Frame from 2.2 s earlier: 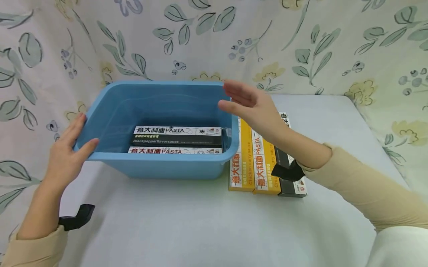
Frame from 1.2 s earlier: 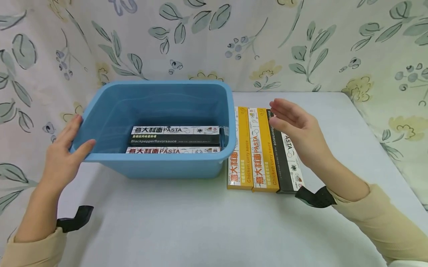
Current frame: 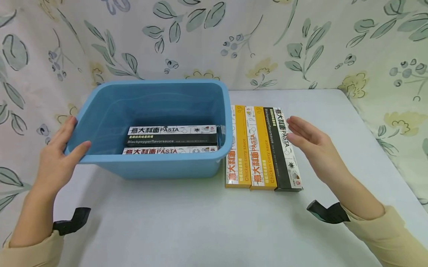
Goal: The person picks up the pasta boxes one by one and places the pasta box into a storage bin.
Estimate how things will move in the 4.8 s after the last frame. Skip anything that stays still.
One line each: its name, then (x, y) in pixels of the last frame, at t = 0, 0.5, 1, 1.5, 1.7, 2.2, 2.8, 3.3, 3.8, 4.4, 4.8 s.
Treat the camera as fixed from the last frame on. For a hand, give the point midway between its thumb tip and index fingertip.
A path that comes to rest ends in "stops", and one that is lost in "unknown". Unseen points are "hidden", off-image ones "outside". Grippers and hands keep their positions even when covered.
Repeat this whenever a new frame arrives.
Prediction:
black and white pasta box: (282, 147) (282, 147) (282, 147) (282, 147) (282, 147) (282, 146) (282, 145) (287, 145) (287, 146) (294, 144) (297, 142)

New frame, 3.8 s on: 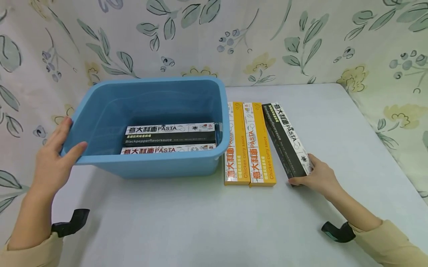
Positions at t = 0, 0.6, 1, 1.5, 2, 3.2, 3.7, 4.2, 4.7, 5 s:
black and white pasta box: (286, 142) (292, 140) (295, 139) (298, 128) (301, 117) (297, 108) (287, 109) (274, 112) (265, 115) (258, 118)
right hand: (298, 168) (308, 163) (310, 161) (318, 152) (324, 147) (338, 145) (329, 144) (317, 141) (309, 135) (302, 135)

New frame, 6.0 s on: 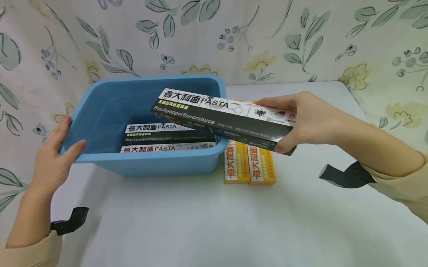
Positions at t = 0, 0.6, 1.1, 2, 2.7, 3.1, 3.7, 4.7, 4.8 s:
black and white pasta box: (225, 119) (204, 122) (190, 126) (182, 131) (179, 133) (170, 136) (163, 141) (163, 145) (163, 145)
right hand: (265, 126) (240, 123) (228, 123) (205, 119) (205, 130) (199, 135) (186, 128) (224, 96) (230, 97)

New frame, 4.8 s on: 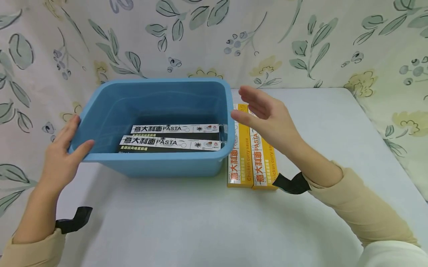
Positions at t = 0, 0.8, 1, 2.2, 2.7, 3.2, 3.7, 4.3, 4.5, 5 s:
yellow pasta box: (263, 145) (263, 145) (263, 145) (263, 145) (263, 145) (263, 145) (262, 144) (267, 143) (272, 141) (275, 141)
right hand: (237, 101) (260, 115) (262, 116) (277, 135) (276, 148) (268, 159) (260, 166) (272, 171) (283, 174) (289, 168)

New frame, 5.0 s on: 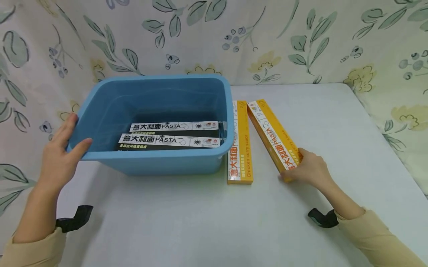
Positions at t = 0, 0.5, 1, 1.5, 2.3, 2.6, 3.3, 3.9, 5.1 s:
yellow pasta box: (275, 137) (279, 135) (280, 126) (282, 119) (283, 107) (287, 100) (271, 88) (237, 98) (200, 106)
right hand: (289, 164) (298, 156) (302, 151) (306, 145) (314, 132) (317, 127) (310, 111) (278, 109) (230, 101)

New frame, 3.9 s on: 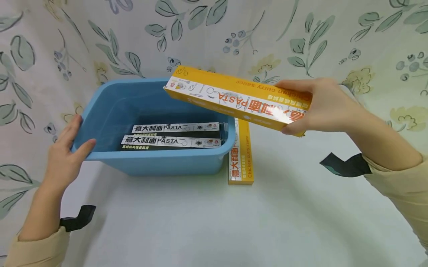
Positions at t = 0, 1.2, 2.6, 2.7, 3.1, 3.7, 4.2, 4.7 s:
yellow pasta box: (238, 99) (202, 106) (182, 117) (181, 117) (178, 117) (172, 127) stops
right hand: (278, 109) (231, 102) (199, 111) (198, 111) (199, 109) (194, 91) (219, 69) (252, 76)

